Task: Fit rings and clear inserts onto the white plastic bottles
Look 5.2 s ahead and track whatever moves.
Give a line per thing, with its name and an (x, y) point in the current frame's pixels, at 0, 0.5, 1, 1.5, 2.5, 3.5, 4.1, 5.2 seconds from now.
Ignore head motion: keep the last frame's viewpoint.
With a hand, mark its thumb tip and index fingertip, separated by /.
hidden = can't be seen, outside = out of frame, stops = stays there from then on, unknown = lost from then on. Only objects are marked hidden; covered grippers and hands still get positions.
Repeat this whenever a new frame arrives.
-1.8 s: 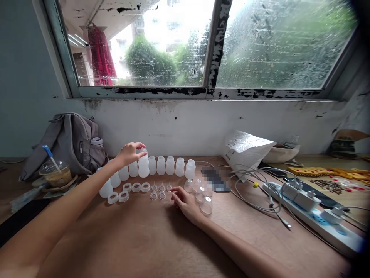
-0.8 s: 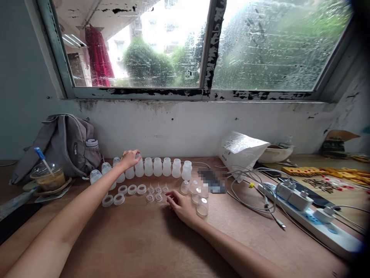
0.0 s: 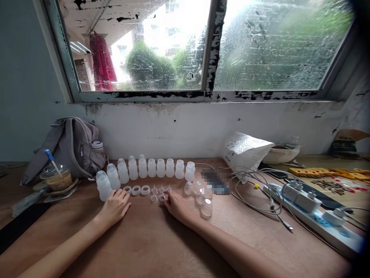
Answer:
white plastic baby bottle: (152, 168) (152, 168) (152, 168) (152, 168) (152, 168) (152, 168) (158, 169) (160, 189)
white screw ring: (135, 200) (142, 200) (157, 208) (157, 210) (162, 201) (172, 189) (176, 168) (172, 181)
clear silicone nipple: (162, 198) (157, 209) (157, 208) (157, 207) (163, 200) (170, 189) (176, 168) (178, 179)
left hand: (130, 202)/(129, 200) (141, 204)/(144, 202) (155, 213)/(160, 214) (128, 211)/(133, 203) (160, 191)/(161, 195) (161, 182)/(163, 178) (159, 167)/(158, 166) (166, 192)/(167, 181)
right hand: (164, 201)/(164, 196) (160, 212)/(155, 207) (166, 202)/(160, 199) (166, 202)/(160, 200) (166, 204)/(162, 198) (175, 190)/(172, 185) (183, 172)/(174, 166) (181, 181)/(177, 177)

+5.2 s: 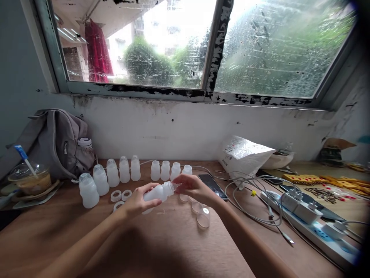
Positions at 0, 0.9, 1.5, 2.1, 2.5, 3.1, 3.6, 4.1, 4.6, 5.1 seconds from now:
white plastic baby bottle: (154, 197) (150, 196) (149, 199) (150, 203) (157, 203) (150, 200) (146, 198) (147, 202) (149, 202) (152, 203)
white screw ring: (168, 188) (166, 190) (165, 194) (166, 197) (170, 198) (162, 196) (161, 194) (164, 199) (166, 199) (168, 199)
clear silicone nipple: (175, 187) (172, 188) (171, 192) hidden hidden (168, 195) (168, 192) (170, 197) (172, 197) (174, 197)
clear plastic cap: (203, 219) (203, 219) (203, 219) (203, 219) (203, 219) (203, 219) (185, 191) (173, 197) stops
left hand: (161, 201)/(162, 188) (156, 201)/(160, 190) (157, 204)/(160, 193) (159, 208)/(161, 204) (164, 214)/(167, 195) (155, 209)/(157, 194) (155, 208)/(156, 196) (155, 211)/(159, 200) (160, 210)/(161, 200) (164, 212)/(162, 203)
right hand: (178, 190)/(174, 184) (176, 186)/(174, 187) (173, 188)/(179, 194) (167, 201)/(167, 196) (170, 196)/(181, 203) (198, 209)/(206, 206) (191, 192)/(193, 196) (181, 195)/(175, 197) (180, 199)/(174, 197) (179, 199)/(174, 196)

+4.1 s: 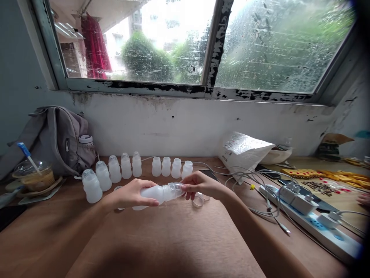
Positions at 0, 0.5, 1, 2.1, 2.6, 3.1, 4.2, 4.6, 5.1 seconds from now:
white plastic baby bottle: (150, 195) (152, 195) (155, 196) (171, 197) (175, 200) (169, 178) (150, 166) (147, 165) (147, 165)
white screw ring: (166, 192) (168, 192) (170, 193) (168, 186) (170, 188) (159, 166) (149, 160) (147, 158) (147, 158)
clear silicone nipple: (172, 191) (174, 191) (176, 190) (169, 180) (170, 181) hidden hidden hidden hidden
clear plastic cap: (175, 190) (176, 190) (176, 190) (169, 181) (171, 182) (159, 160) (149, 156) stops
left hand: (159, 203)/(161, 193) (163, 202)/(163, 194) (167, 205)/(165, 197) (172, 201)/(168, 187) (173, 201)/(168, 180) (161, 157)/(159, 157) (149, 153)/(148, 152) (147, 160)/(145, 154) (128, 205)/(125, 197)
right hand: (183, 188)/(177, 191) (182, 192)/(176, 190) (181, 192)/(176, 190) (180, 178)/(174, 172) (182, 175)/(177, 175) (184, 174)/(179, 174) (175, 183)/(173, 186) (171, 188)/(168, 187) (169, 195)/(168, 190)

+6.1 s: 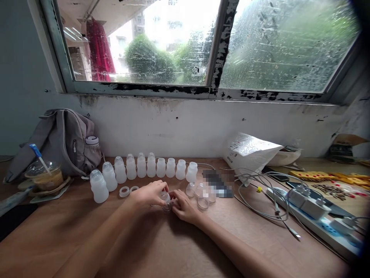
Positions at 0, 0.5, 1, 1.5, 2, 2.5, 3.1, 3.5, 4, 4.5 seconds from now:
white plastic baby bottle: (161, 168) (161, 168) (161, 168) (161, 168) (161, 168) (161, 168) (158, 195) (152, 217) (159, 215) (158, 219)
white screw ring: (165, 198) (168, 204) (170, 198) (178, 195) (178, 198) (179, 198) (178, 187) (172, 190) (171, 201) (172, 205)
clear silicone nipple: (169, 205) (168, 202) (170, 196) (177, 193) (176, 198) (178, 199) (177, 187) (164, 192) (175, 196) (176, 201)
left hand: (165, 205)/(168, 194) (170, 211)/(172, 202) (171, 192)/(170, 193) (173, 192)/(176, 193) (170, 204)/(176, 200) (163, 168)/(162, 159) (161, 185)/(163, 181) (160, 209)/(156, 190) (169, 221)/(168, 207) (169, 227)/(170, 211)
right hand: (175, 206)/(169, 199) (180, 198)/(174, 191) (180, 202)/(173, 196) (180, 194)/(181, 195) (180, 199)/(177, 195) (182, 197)/(174, 193) (183, 189)/(176, 179) (177, 191)/(172, 186) (178, 198)/(176, 195) (177, 196)/(183, 203)

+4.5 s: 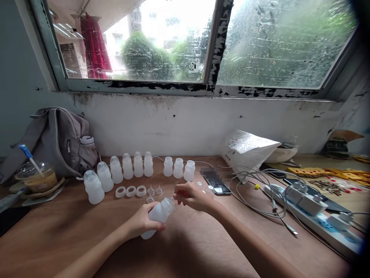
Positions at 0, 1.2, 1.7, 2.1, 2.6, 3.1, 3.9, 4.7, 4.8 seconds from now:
white plastic baby bottle: (156, 219) (158, 220) (157, 218) (154, 209) (153, 210) (155, 212) (159, 222) (165, 213) (167, 214)
white screw ring: (168, 205) hidden (165, 208) (162, 199) (161, 198) (163, 203) (168, 217) (166, 200) (167, 201)
clear silicone nipple: (172, 201) hidden (169, 205) (166, 194) (165, 192) (166, 196) hidden (167, 194) (167, 194)
clear plastic cap: (189, 187) (189, 187) (189, 187) (189, 188) (172, 185) (166, 197) (172, 215) (167, 195) (167, 195)
left hand: (165, 227)/(167, 210) (166, 232)/(168, 211) (167, 228)/(167, 208) (165, 216)/(163, 206) (164, 215)/(162, 203) (165, 221)/(164, 205) (167, 234)/(166, 215) (171, 220)/(163, 192) (171, 209)/(166, 187)
right hand: (174, 196)/(180, 203) (164, 205)/(171, 210) (162, 212)/(166, 208) (188, 185)/(185, 179) (180, 180)/(174, 175) (172, 191)/(170, 191) (165, 192)/(159, 200) (173, 189)/(172, 190) (174, 190)/(172, 190)

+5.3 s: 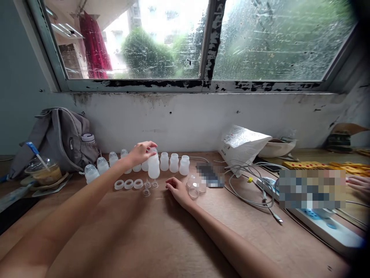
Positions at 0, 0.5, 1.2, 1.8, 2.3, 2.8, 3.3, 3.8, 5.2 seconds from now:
white screw ring: (138, 184) (138, 184) (138, 184) (137, 185) (143, 194) (143, 196) (153, 197) (155, 200) (158, 200)
clear silicone nipple: (147, 192) (147, 192) (147, 192) (147, 192) (147, 192) (145, 195) (153, 197) (156, 200) (158, 199)
left hand: (156, 153)/(157, 149) (156, 151)/(159, 149) (145, 179)/(147, 175) (136, 190)/(136, 188) (143, 199)/(145, 186) (142, 191)/(143, 192) (147, 193)/(150, 192) (149, 202)/(154, 195) (151, 200)/(151, 191)
right hand: (168, 184)/(166, 184) (168, 185)/(166, 184) (165, 189)/(162, 188) (148, 210)/(142, 198) (155, 199)/(151, 200) (155, 199)/(150, 196) (157, 198)/(154, 196) (159, 199)/(157, 194) (154, 197)/(155, 192)

